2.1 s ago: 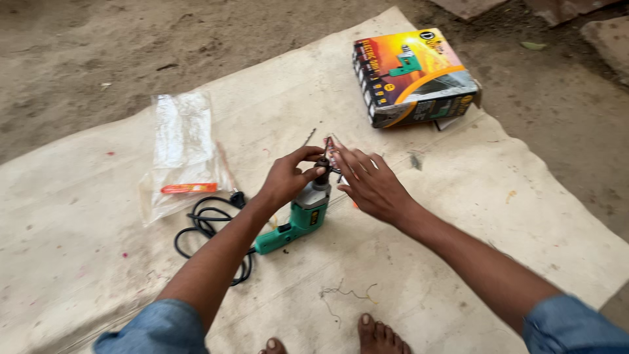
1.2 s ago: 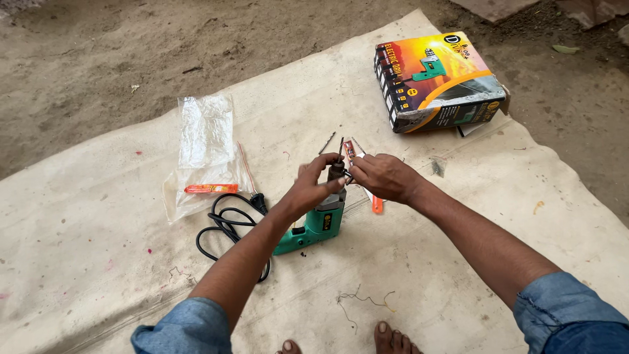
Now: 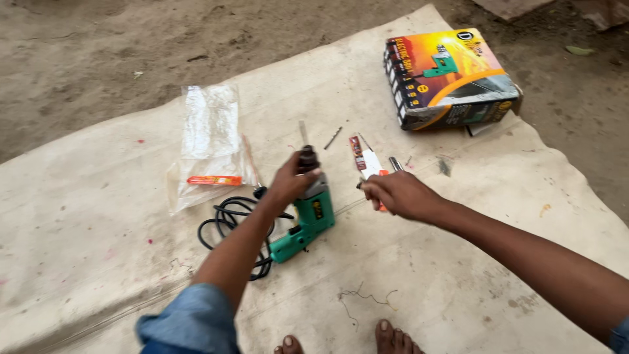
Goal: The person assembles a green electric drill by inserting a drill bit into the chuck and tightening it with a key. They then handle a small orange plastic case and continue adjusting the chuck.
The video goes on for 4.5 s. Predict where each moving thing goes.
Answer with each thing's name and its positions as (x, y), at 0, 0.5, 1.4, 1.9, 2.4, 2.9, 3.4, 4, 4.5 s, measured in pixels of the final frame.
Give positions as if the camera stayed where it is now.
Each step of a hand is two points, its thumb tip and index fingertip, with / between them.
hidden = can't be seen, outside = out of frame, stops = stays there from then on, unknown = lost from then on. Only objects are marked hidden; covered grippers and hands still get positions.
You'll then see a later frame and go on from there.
green electric drill: (313, 210) (309, 212) (344, 151) (372, 118) (364, 118) (370, 137) (370, 159) (374, 140) (375, 125)
black chuck key: (362, 185) (355, 134) stops
steel twist drill bit: (304, 133) (291, 139) (238, 132) (257, 129) (252, 122) (282, 104) (352, 121) (287, 110) (237, 156)
left hand: (320, 171)/(313, 158) (309, 176)/(302, 165) (287, 146)/(277, 120) (294, 144)/(300, 121) (292, 141)/(298, 114) (309, 147)/(305, 109) (344, 180)/(351, 116) (272, 118)/(324, 106) (153, 91)/(222, 85)
right hand: (372, 190)/(378, 199) (351, 210)/(360, 194) (350, 179)/(381, 136) (386, 144)/(409, 92) (380, 143)/(401, 96) (374, 170)/(373, 143) (372, 186)/(361, 167) (376, 174)/(378, 135) (393, 152)/(409, 90)

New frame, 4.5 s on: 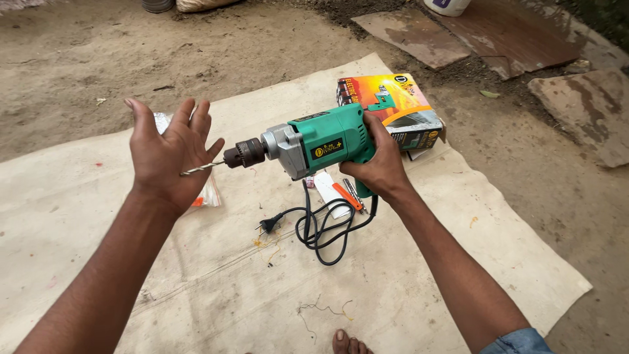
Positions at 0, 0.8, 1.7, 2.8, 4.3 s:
green electric drill: (326, 143) (334, 158) (367, 176) (293, 188) (280, 202)
steel twist drill bit: (201, 168) (223, 170) hidden (290, 115) (270, 150)
left hand: (125, 103)/(190, 104) (179, 151)/(224, 150) (270, 239)/(263, 227) (293, 184)/(269, 147) (278, 166)/(275, 160)
right hand: (342, 166)/(353, 115) (345, 183)/(355, 142) (363, 204)/(363, 191) (288, 211)/(287, 203) (335, 159)/(332, 149)

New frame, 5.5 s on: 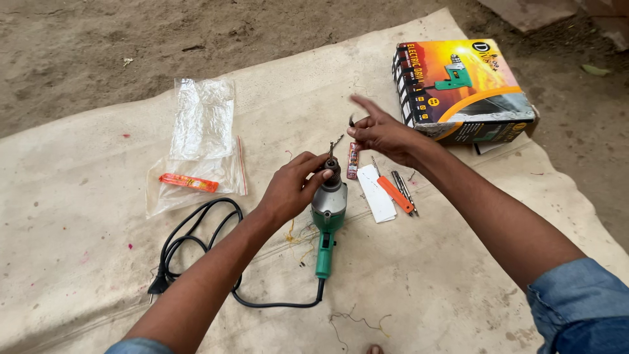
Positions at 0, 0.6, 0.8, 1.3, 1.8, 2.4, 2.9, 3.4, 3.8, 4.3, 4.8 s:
green electric drill: (329, 209) (327, 221) (326, 220) (322, 217) (332, 220) stops
black chuck key: (353, 123) (338, 160) (342, 166) (340, 165) (345, 174) (344, 172) (354, 174) (358, 171) (365, 173) (366, 172) (359, 174)
steel twist drill bit: (331, 150) (323, 153) (315, 152) (319, 149) (336, 154) (325, 153) (346, 154) (349, 154) (350, 155) (359, 157) (345, 154)
left hand: (328, 172)/(330, 159) (323, 177)/(322, 161) (318, 176)/(317, 160) (318, 173)/(318, 158) (334, 180)/(335, 159) (328, 181)/(326, 162) (345, 178)/(343, 164) (348, 178)/(345, 159) (349, 180)/(346, 164) (352, 182)/(350, 164) (344, 177)/(342, 161)
right hand: (351, 133)/(352, 107) (340, 170)/(338, 156) (340, 167)/(338, 164) (339, 166)/(339, 165) (352, 180)/(355, 173) (368, 176)/(358, 156) (359, 182)/(357, 170) (368, 165)/(357, 183) (366, 180)/(369, 171) (379, 156)/(363, 186) (366, 188)/(358, 172)

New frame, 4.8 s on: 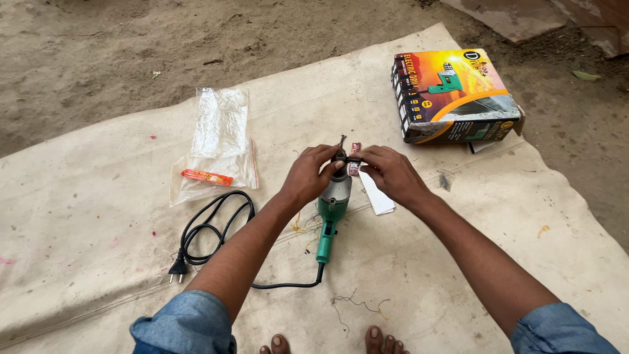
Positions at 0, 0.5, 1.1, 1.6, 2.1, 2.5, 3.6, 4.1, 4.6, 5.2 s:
steel twist drill bit: (342, 143) (334, 141) (373, 173) (416, 213) hidden hidden hidden hidden hidden hidden
right hand: (361, 172)/(353, 158) (336, 151)/(337, 142) (374, 168)/(379, 167) (406, 191)/(412, 189) (355, 155)/(354, 170) (364, 153)/(361, 148) (353, 157)/(351, 178) (358, 170)/(367, 162) (369, 159)/(374, 145) (363, 157)/(359, 185)

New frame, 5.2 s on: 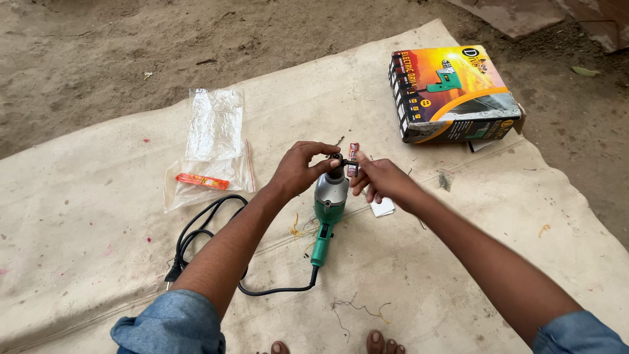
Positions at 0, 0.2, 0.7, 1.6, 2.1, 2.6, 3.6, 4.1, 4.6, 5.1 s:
black chuck key: (351, 163) (352, 163) (352, 161) (352, 163) (366, 165) (362, 165) (357, 163) (344, 159) (322, 165) (305, 170)
left hand: (340, 164)/(338, 153) (343, 165)/(341, 153) (340, 163)/(338, 152) (339, 161)/(337, 151) (356, 165)/(354, 154) (351, 165)/(350, 156) (344, 162)/(344, 154) (333, 159)/(334, 153) (355, 166)/(356, 157) (353, 167)/(354, 158)
right hand: (359, 158)/(357, 187) (356, 167)/(363, 165) (373, 153)/(371, 157) (393, 185)/(402, 202) (380, 315)/(372, 322) (366, 176)/(371, 165) (357, 160)/(351, 153) (353, 168)/(350, 153) (331, 186)/(335, 204) (345, 186)/(356, 160)

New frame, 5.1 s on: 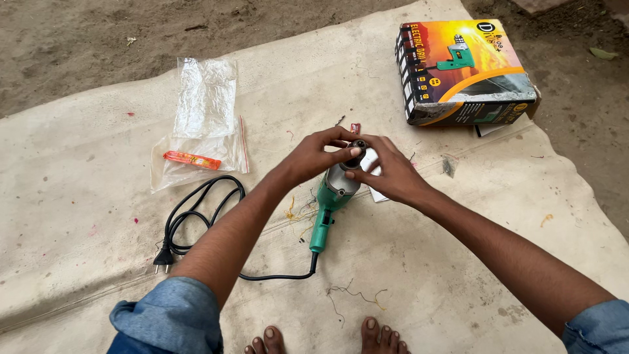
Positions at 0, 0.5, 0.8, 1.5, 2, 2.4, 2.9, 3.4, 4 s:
black chuck key: (304, 153) (289, 156) (294, 175) hidden hidden hidden (337, 148) (323, 138) (339, 135)
left hand: (358, 153)/(358, 142) (287, 179)/(295, 159) (293, 180)/(291, 170) (331, 132)/(325, 132) (322, 133)/(318, 134) (330, 136)/(327, 134) (348, 153)/(341, 142) (336, 145)/(325, 149) (316, 132)/(316, 121)
right hand: (348, 173)/(359, 145) (345, 171)/(349, 158) (340, 170)/(347, 158) (332, 172)/(349, 143) (330, 168)/(350, 147) (331, 168)/(348, 152) (333, 169)/(347, 159) (328, 161)/(338, 140) (341, 144)/(345, 143)

